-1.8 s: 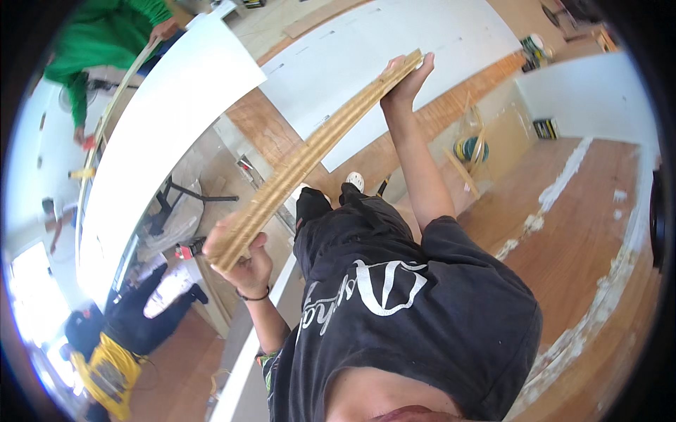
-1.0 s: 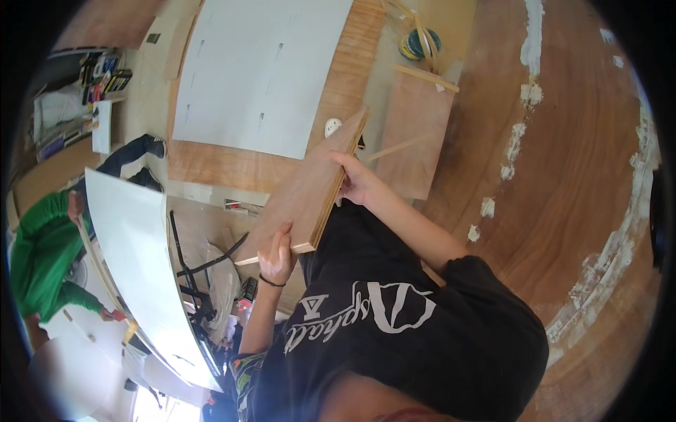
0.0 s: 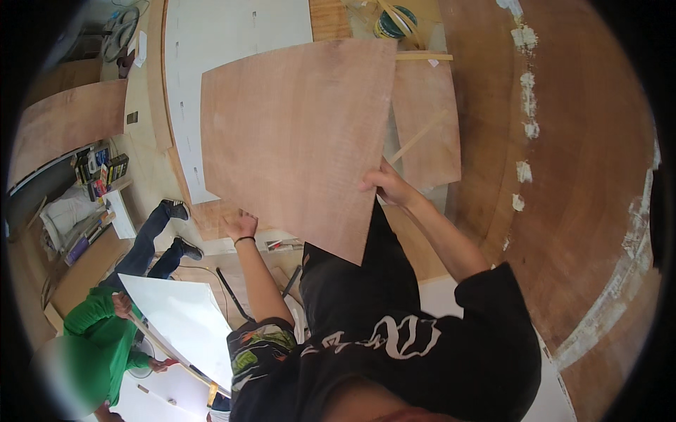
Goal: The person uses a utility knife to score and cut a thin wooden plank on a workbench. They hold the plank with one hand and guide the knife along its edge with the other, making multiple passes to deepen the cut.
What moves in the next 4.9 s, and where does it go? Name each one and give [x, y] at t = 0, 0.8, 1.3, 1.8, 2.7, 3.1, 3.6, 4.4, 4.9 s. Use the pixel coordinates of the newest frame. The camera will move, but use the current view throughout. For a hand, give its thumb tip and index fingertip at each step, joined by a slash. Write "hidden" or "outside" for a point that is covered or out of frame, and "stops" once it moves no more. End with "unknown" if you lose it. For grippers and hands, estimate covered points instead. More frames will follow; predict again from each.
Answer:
plywood board: [296, 142] [297, 126] [293, 119] [297, 121] [309, 127] [313, 123] stops
black and yellow utility knife: [375, 140] [375, 140] [375, 140] [375, 140] [374, 136] [367, 130] [352, 109] [347, 105] [357, 108]
left hand: [217, 213]/[237, 202] [241, 164]/[249, 163] [244, 161]/[249, 160] [253, 158]/[257, 158] [333, 85]/[329, 84] stops
right hand: [361, 184]/[347, 145] [338, 118]/[345, 118] [333, 115]/[341, 115] [340, 126]/[350, 118] [373, 144]/[380, 140] [360, 139]/[368, 136] [345, 115]/[351, 109] [340, 111]/[347, 103] [350, 113]/[357, 108]

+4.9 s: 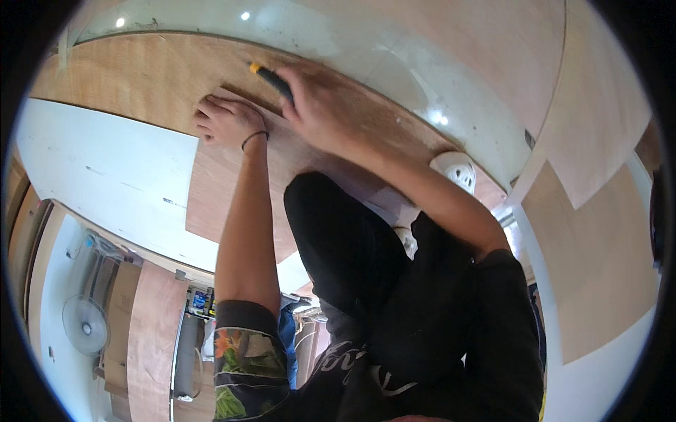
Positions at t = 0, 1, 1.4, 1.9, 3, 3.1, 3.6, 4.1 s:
black and yellow utility knife: [272, 80] [260, 104] [253, 101] [305, 68] [302, 97] [279, 101] [251, 99] [245, 98]
right hand: [282, 102]/[280, 71] [265, 113]/[268, 99] [257, 108]/[261, 95] [304, 90]/[308, 73] [309, 114]/[313, 95] [288, 112]/[290, 94] [254, 108]/[257, 92] [252, 108]/[254, 92]

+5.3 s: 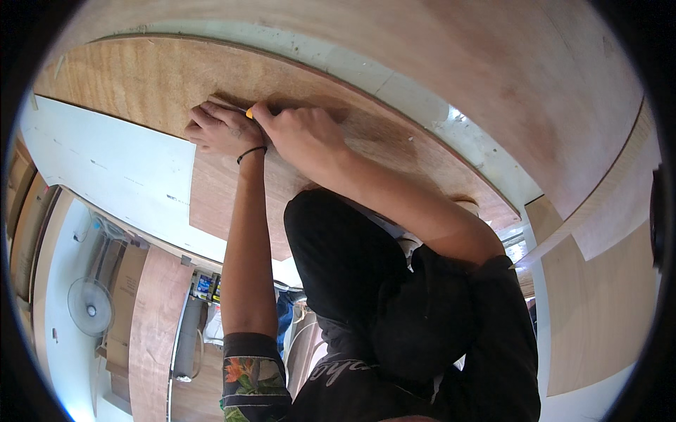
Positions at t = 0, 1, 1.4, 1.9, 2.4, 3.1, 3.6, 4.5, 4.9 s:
plywood board: [272, 184] [274, 182] [275, 183] [278, 185] [295, 182] [274, 170] [272, 210] [286, 275] [317, 361]
black and yellow utility knife: [260, 116] [290, 131] [304, 138] [336, 155] [417, 168] [432, 168] stops
left hand: [206, 103]/[207, 108] [204, 103]/[205, 108] [204, 102]/[204, 107] [204, 101]/[202, 105] [198, 95]/[195, 102] [272, 242]/[271, 246] [252, 261]/[253, 260] [249, 321]/[255, 316] [256, 343]/[242, 344]
right hand: [277, 126]/[265, 110] [309, 144]/[295, 125] [322, 150]/[306, 133] [351, 166]/[337, 147] [415, 178]/[425, 156] [375, 178]/[383, 151] [368, 238]/[374, 208] [301, 366]/[276, 358] [313, 358]/[292, 359]

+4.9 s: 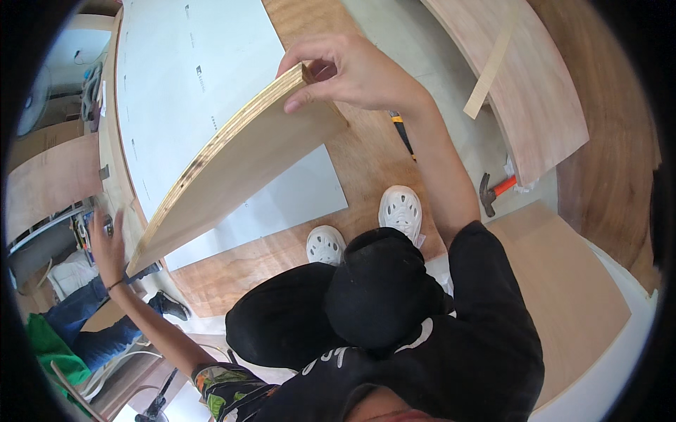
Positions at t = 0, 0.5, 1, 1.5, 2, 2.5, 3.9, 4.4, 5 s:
plywood board: [245, 164] [302, 146] [297, 127] [313, 128] [294, 112] [289, 106] [337, 81] [303, 98] [316, 86]
black and yellow utility knife: [402, 132] [400, 126] [410, 128] [351, 166] [357, 157] [358, 151] [360, 155] [340, 146] [342, 144]
left hand: [122, 221]/[108, 209] [308, 112]/[293, 94] [311, 108]/[325, 84] [330, 148]/[324, 105] [281, 94]/[284, 76] [305, 64]/[298, 63] [319, 77]/[329, 67] [311, 65]/[311, 56] [304, 76]/[302, 60]
right hand: [291, 104]/[285, 78] [395, 134]/[410, 118] [401, 129]/[409, 122] [356, 141]/[347, 146] [363, 127]/[348, 132] [364, 117]/[346, 125] [366, 122]/[354, 131] [351, 110]/[333, 118] [348, 108]/[332, 120]

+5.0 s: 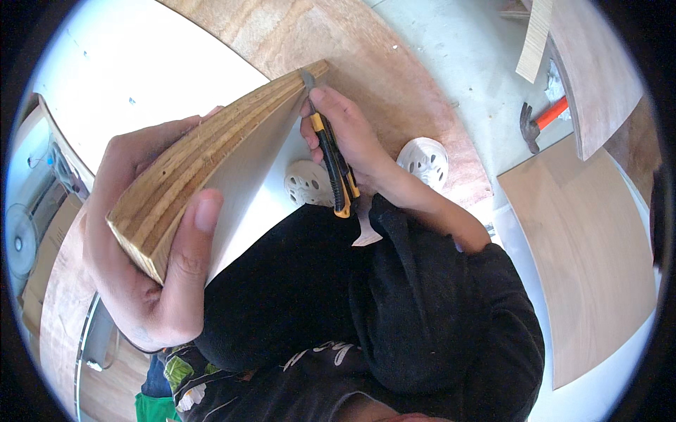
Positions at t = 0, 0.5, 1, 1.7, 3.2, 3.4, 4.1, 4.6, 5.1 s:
plywood board: [230, 179] [220, 177] [216, 183] [221, 191] [231, 192] [232, 191] [234, 188] [235, 202] [233, 206]
black and yellow utility knife: [331, 151] [332, 152] [335, 155] [336, 162] [341, 163] [331, 168] [328, 161] [333, 163] [336, 166]
left hand: [195, 201]/[179, 133] [206, 208]/[184, 132] [204, 209]/[185, 134] [205, 199]/[189, 136] [205, 212]/[189, 142] [197, 207]/[185, 140] [181, 190]/[177, 127] [182, 183]/[184, 127] [193, 185]/[187, 132]
right hand: [319, 88]/[303, 112] [319, 87]/[304, 115] [318, 90]/[306, 118] [320, 94]/[307, 123] [342, 92]/[319, 115] [321, 95]/[302, 121] [315, 87]/[299, 115] [314, 89]/[300, 115] [318, 93]/[304, 120]

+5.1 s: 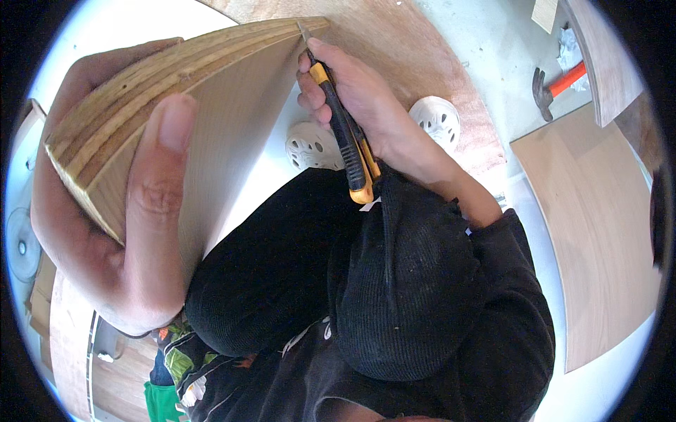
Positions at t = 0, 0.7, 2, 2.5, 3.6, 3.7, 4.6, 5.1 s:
black and yellow utility knife: [340, 118] [339, 133] [344, 122] [349, 121] [340, 118] [340, 114] [343, 119] [341, 113]
left hand: [159, 119]/[161, 69] [160, 116]/[179, 75] [170, 125]/[173, 77] [167, 122]/[176, 72] [177, 116]/[179, 71] [175, 117]/[177, 72] [183, 111]/[183, 69] [179, 112]/[183, 69]
right hand: [317, 41]/[302, 70] [326, 30]/[305, 60] [314, 40]/[301, 72] [315, 44]/[305, 73] [315, 39]/[301, 68] [314, 37]/[300, 66] [313, 41]/[300, 69] [308, 35]/[297, 64]

